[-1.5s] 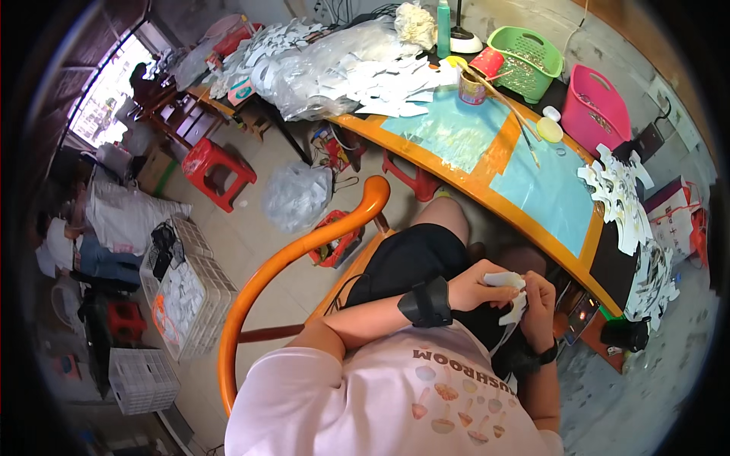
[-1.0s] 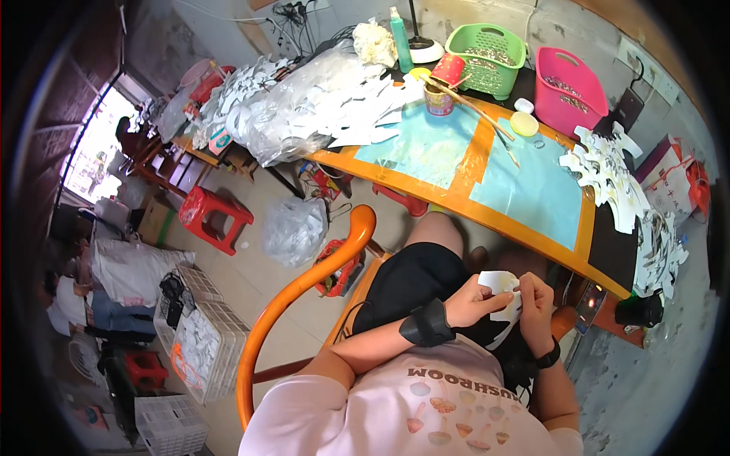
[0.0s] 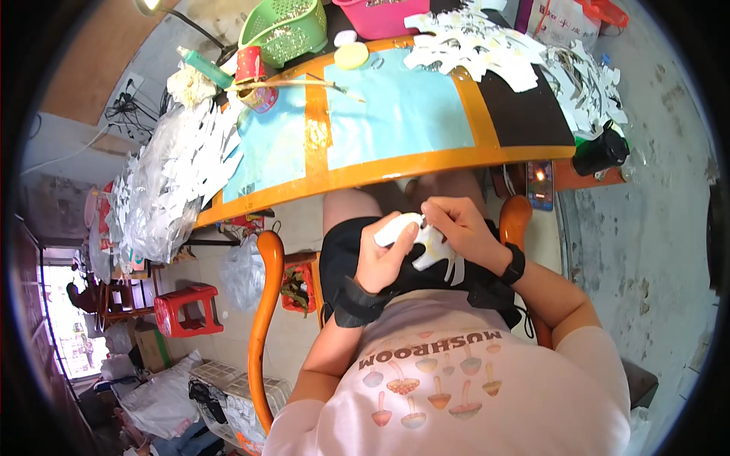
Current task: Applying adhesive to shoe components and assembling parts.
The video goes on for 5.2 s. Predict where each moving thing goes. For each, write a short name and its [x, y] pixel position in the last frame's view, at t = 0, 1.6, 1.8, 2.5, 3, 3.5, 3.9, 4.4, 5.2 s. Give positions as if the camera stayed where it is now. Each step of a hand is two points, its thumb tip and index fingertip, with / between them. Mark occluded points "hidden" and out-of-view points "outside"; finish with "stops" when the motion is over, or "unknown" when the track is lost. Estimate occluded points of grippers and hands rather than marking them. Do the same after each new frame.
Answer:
large clear plastic bag: [163, 188] [179, 164] [157, 166] [164, 177] [179, 187] [165, 170] [183, 152] [188, 139] [183, 162]
heap of white shoe cutouts: [208, 157] [208, 157] [208, 157] [161, 204] [176, 207] [158, 167] [174, 150] [177, 140] [175, 152]
left hand: [416, 228]/[414, 239] [180, 187]/[180, 179] [124, 194]/[127, 189] [127, 230]/[117, 227] [150, 247]/[156, 239] [127, 189]/[131, 178] [138, 164]/[143, 153] [154, 145]/[159, 139] [142, 199]/[141, 198]
right hand: [427, 208]/[433, 229] [207, 154]/[198, 133] [214, 169]/[201, 150] [166, 218]/[159, 204] [157, 222]/[164, 193] [159, 167]/[160, 172] [188, 155]/[190, 151] [177, 156]/[183, 115] [150, 166]/[159, 142]

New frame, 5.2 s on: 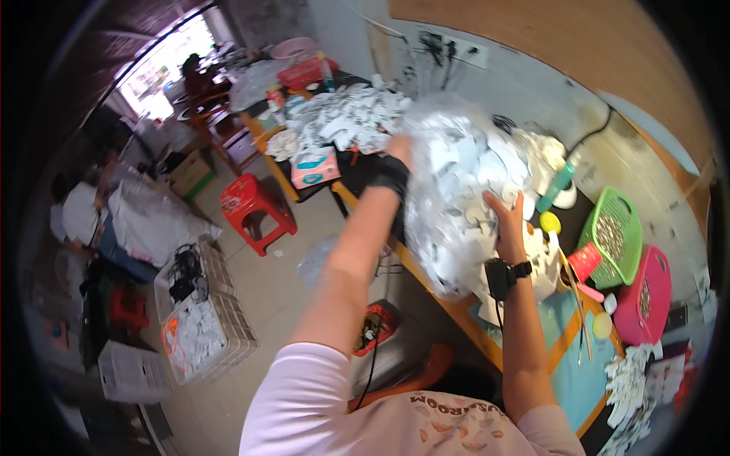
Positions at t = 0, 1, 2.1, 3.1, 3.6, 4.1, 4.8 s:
large clear plastic bag: [451, 182] [458, 165] [446, 142] [457, 119] stops
heap of white shoe cutouts: [473, 188] [475, 229] [474, 217] [470, 195] [469, 209] [481, 195] [480, 235]
left hand: [384, 141]/[383, 138] [433, 166]/[440, 168] [418, 130]/[433, 137] [447, 110]/[453, 100] [471, 185]/[492, 165] [484, 138]/[487, 131] [482, 241]/[487, 228]
right hand: [474, 196]/[491, 180] [489, 262]/[520, 237] [420, 295]/[420, 268] [446, 260]/[450, 220] [457, 259]/[456, 248] [474, 248]/[466, 239] [522, 256]/[524, 249]

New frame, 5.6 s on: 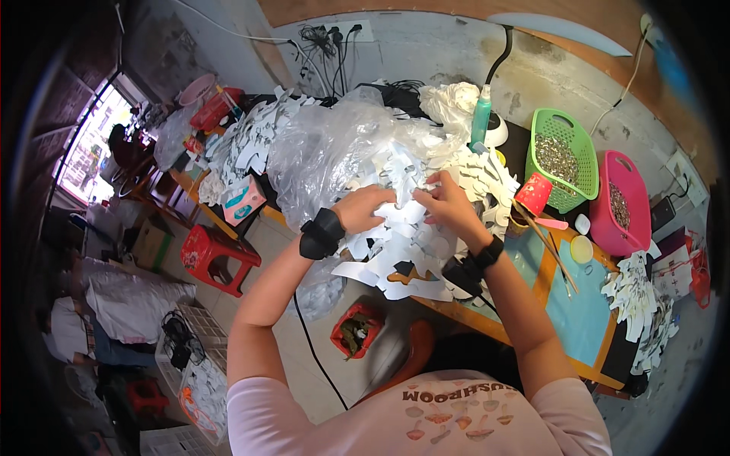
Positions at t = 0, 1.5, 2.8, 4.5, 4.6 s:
heap of white shoe cutouts: [397, 222] [400, 207] [422, 216] stops
stack of white shoe uppers with metal rings: [479, 188] [503, 219] [546, 297] [557, 336] [558, 336]
left hand: [383, 222]/[395, 203] [368, 150]/[360, 132] [502, 289]/[499, 285] [535, 340]/[542, 314] [528, 334]/[533, 313]
right hand: [416, 202]/[426, 184] [523, 243]/[500, 233] [553, 287]/[540, 267] [557, 326]/[553, 315] [556, 327]/[551, 317]

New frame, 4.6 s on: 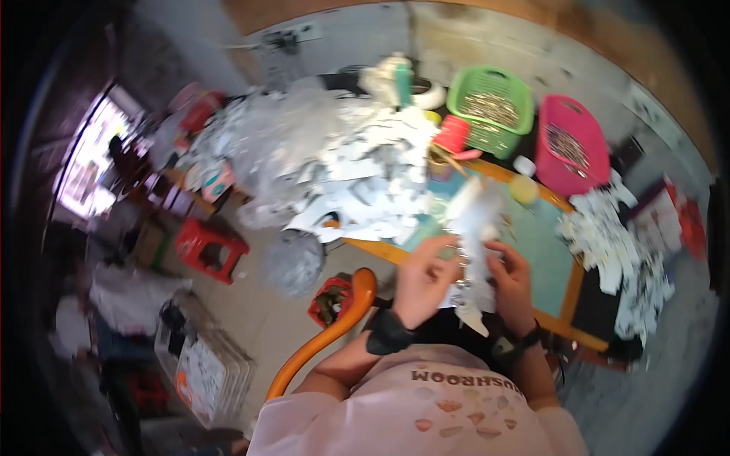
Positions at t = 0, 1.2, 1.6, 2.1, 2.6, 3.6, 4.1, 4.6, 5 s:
stack of white shoe uppers with metal rings: [473, 251] [673, 293] [677, 251] [684, 273] [681, 288] [547, 212] [465, 203] [451, 212] [453, 219]
left hand: [455, 262]/[455, 238] [435, 255]/[446, 254] [442, 258]/[447, 247] [438, 248]/[438, 259] [447, 248]/[442, 271] [519, 236]/[525, 221] [419, 195]/[437, 181] [421, 201]/[432, 190] [427, 205]/[435, 198]
right hand: [490, 257]/[483, 247] [679, 307]/[686, 295] [685, 266]/[692, 255] [682, 285]/[695, 277] [675, 302]/[692, 302] [530, 230]/[584, 214] [499, 224]/[514, 206] [479, 234]/[485, 226] [481, 233]/[484, 210]

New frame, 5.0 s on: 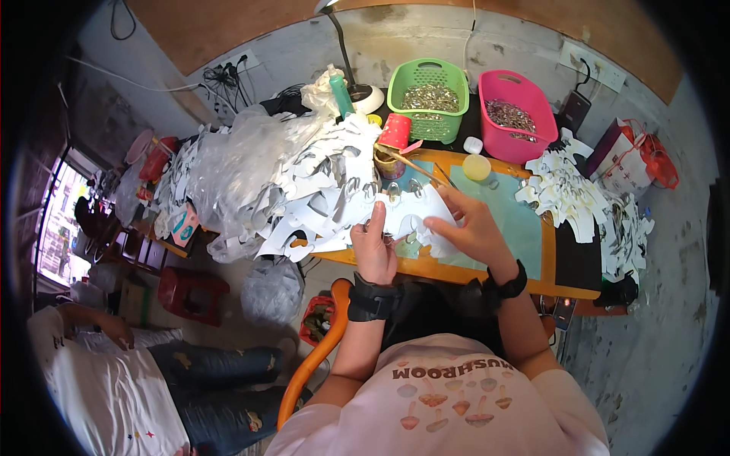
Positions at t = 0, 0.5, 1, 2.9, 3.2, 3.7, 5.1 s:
stack of white shoe uppers with metal rings: [405, 212] [412, 218] [423, 233] [431, 217] [422, 214] [417, 218] [408, 220]
left hand: [377, 205]/[384, 197] [374, 210]/[393, 201] [386, 220]/[402, 214] [392, 215]/[410, 207] [381, 215]/[392, 209] [372, 214]/[380, 223] [406, 224]/[395, 214]
right hand: [434, 218]/[432, 196] [434, 203]/[425, 182] [543, 198]/[544, 196] [472, 196]/[459, 185] [470, 201]/[455, 184] [464, 190]/[451, 192] [451, 211]/[443, 184]

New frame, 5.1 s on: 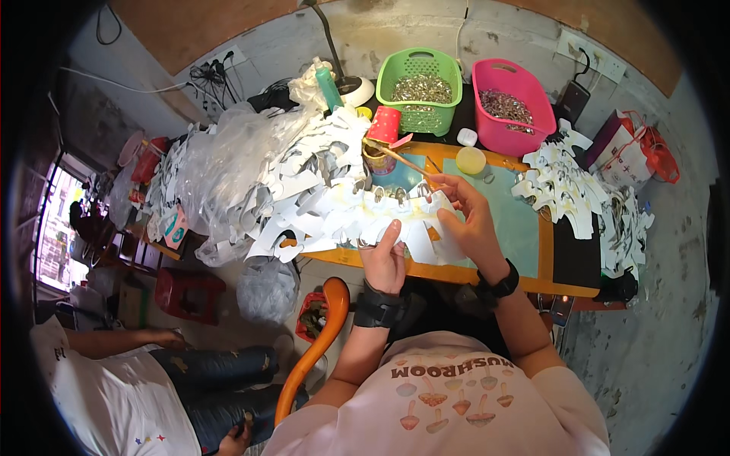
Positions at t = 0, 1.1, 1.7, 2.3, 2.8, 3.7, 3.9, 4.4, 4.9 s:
stack of white shoe uppers with metal rings: [397, 219] [395, 216] [388, 215] [381, 219] [367, 217] [368, 212] [371, 213] [339, 210] [335, 211]
single white shoe upper with metal rings: hidden hidden hidden [418, 192] [449, 164] [537, 153] [407, 195] hidden hidden
left hand: [396, 224]/[384, 213] [397, 223]/[382, 212] [393, 225]/[378, 207] [382, 232]/[373, 208] [353, 230]/[358, 215] [371, 221]/[363, 209] [376, 217]/[376, 204] [348, 216]/[348, 194] [347, 216]/[346, 197]
right hand: [442, 209]/[434, 181] [453, 216]/[443, 192] [426, 227]/[418, 208] [430, 200]/[431, 179] [460, 168]/[456, 153] [522, 171]/[526, 152] [395, 226]/[387, 197] [388, 228]/[381, 207] [381, 228]/[374, 197]

